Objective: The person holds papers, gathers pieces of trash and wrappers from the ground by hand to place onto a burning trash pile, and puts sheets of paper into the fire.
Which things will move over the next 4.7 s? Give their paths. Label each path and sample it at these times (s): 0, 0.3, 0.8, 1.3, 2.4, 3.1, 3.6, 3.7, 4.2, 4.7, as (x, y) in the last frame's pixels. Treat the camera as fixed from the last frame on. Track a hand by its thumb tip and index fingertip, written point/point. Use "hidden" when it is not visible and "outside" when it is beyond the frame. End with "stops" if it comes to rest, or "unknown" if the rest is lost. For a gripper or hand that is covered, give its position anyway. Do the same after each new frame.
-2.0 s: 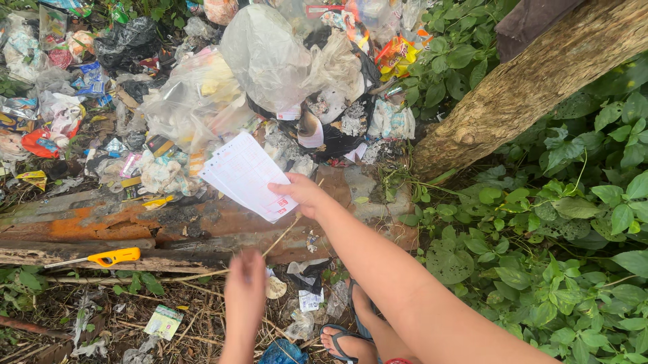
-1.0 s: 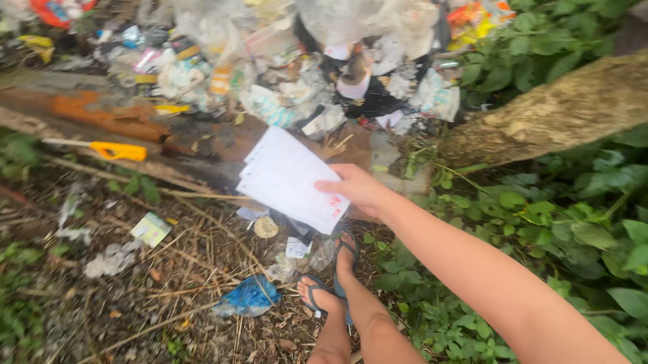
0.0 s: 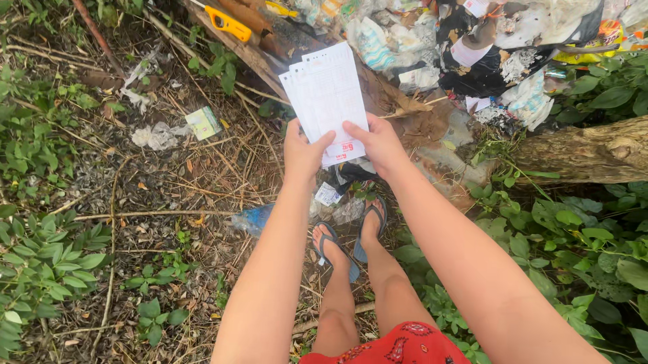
stack of white printed papers: (326, 101) (293, 119) (285, 149) (264, 158) (306, 151) (425, 137) (438, 131) (436, 130) (395, 132) (340, 169)
black plastic bag with white label: (352, 174) (352, 174) (352, 174) (352, 174) (367, 139) (506, 145) outside outside outside outside
left hand: (334, 135)/(314, 118) (307, 151)/(286, 134) (295, 177)/(284, 166) (276, 178)/(265, 169) (314, 177)/(305, 164) (423, 163)/(415, 150) (437, 156)/(429, 141) (434, 155)/(425, 140) (397, 156)/(389, 145) (346, 190)/(337, 180)
right hand: (348, 125)/(342, 118) (358, 132)/(336, 142) (335, 215)/(332, 213) (307, 214)/(307, 201) (371, 182)/(366, 161) (497, 153)/(494, 139) (570, 62)/(568, 32) (549, 78)/(545, 55) (484, 101)/(487, 90) (385, 162)/(388, 156)

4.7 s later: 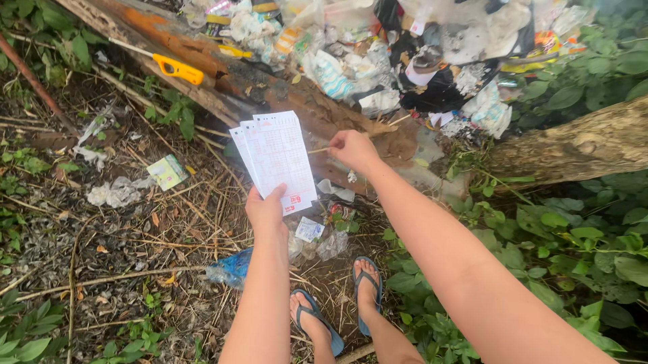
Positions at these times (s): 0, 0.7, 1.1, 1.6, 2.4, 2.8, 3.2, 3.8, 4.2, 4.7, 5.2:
stack of white printed papers: (275, 162) (240, 211) (241, 224) (210, 197) (171, 292) (169, 314) (169, 300) (274, 193) (400, 134) (515, 37) (469, 16)
crumpled blue plastic bag: (232, 268) (232, 268) (232, 268) (232, 268) (216, 279) (209, 288) (169, 336) hidden hidden hidden hidden
left hand: (284, 185)/(274, 175) (251, 233)/(242, 223) (250, 245)/(242, 237) (224, 223)/(213, 211) (185, 309)/(176, 304) (184, 330)/(177, 327) (188, 325)/(177, 317) (292, 237)/(275, 212) (395, 183)/(382, 157) (493, 99)/(478, 65) (458, 72)/(443, 46)
right hand: (330, 153)/(333, 147) (318, 233)/(318, 221) (298, 238)/(291, 219) (308, 224)/(301, 211) (259, 301)/(259, 294) (260, 305)/(257, 300) (255, 297)/(255, 275) (388, 227)/(379, 201) (506, 197)/(501, 181) (627, 95)/(638, 67) (598, 48)/(603, 25)

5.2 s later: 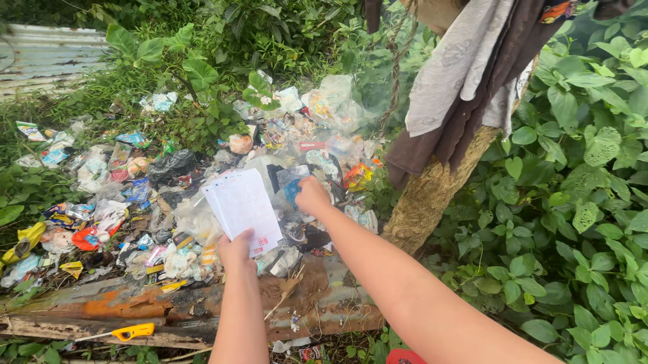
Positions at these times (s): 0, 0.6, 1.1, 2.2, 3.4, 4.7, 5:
stack of white printed papers: (243, 210) (240, 212) (242, 218) (230, 238) (182, 326) (219, 320) (225, 320)
crumpled blue plastic bag: (294, 190) (310, 149) (310, 149) (310, 149) (310, 149) hidden hidden
left hand: (251, 230)/(242, 223) (249, 231)/(239, 223) (250, 236)/(240, 228) (239, 257)/(226, 249) (200, 345)/(183, 329) (209, 340)/(215, 316) (211, 343)/(217, 317)
right hand: (301, 194)/(301, 185) (263, 186)/(264, 161) (266, 200)/(264, 177) (260, 239)/(257, 224) (214, 332)/(214, 300) (242, 343)/(251, 315) (247, 336)/(256, 317)

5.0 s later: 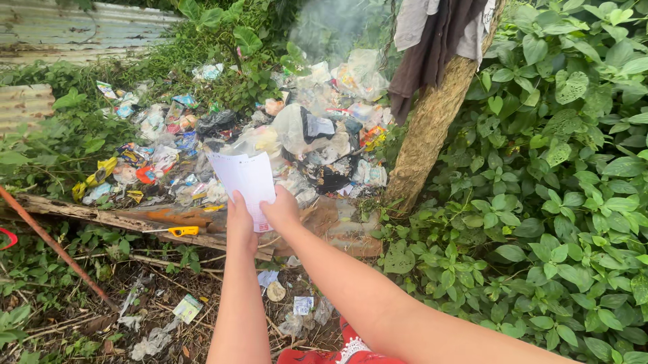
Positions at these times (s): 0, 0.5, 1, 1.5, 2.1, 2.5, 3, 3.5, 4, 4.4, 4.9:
stack of white printed papers: (245, 187) (236, 190) (234, 191) (234, 192) stops
left hand: (234, 194)/(239, 187) (223, 201)/(237, 190) (223, 201)/(236, 192) (225, 203)/(232, 194) (232, 206)/(234, 196) stops
right hand: (261, 202)/(268, 192) (256, 204)/(262, 193) (256, 205)/(261, 193) (256, 206)/(261, 194) (256, 208)/(261, 195) (256, 210)/(261, 198) stops

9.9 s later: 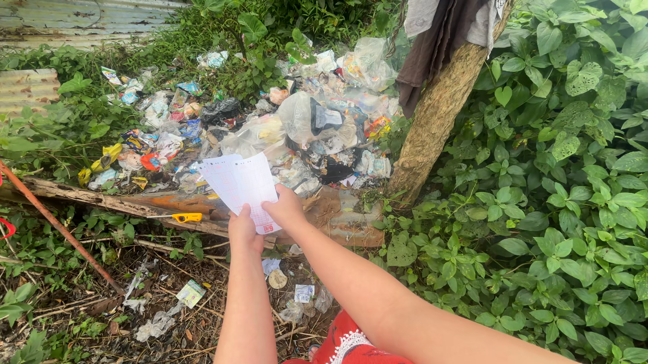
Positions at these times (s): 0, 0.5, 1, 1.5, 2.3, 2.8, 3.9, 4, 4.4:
stack of white printed papers: (242, 189) (241, 189) (185, 229) (121, 321) (206, 260) (213, 276) (225, 324) stops
crumpled clear plastic wrapper: (293, 311) (293, 311) (293, 311) (293, 311) (293, 311) (293, 311) (262, 323) (264, 325) (269, 322)
left hand: (245, 206)/(241, 196) (243, 205)/(241, 194) (194, 246)/(191, 236) (133, 334)/(128, 325) (207, 268)/(206, 266) (213, 280)/(213, 278) (226, 331)/(227, 331) stops
right hand: (264, 204)/(268, 194) (262, 203)/(267, 194) (213, 243)/(214, 232) (165, 300)/(168, 297) (247, 263)/(249, 259) (274, 304)/(275, 297) (264, 329)/(265, 327) (266, 332)/(266, 328) (280, 324)/(278, 321)

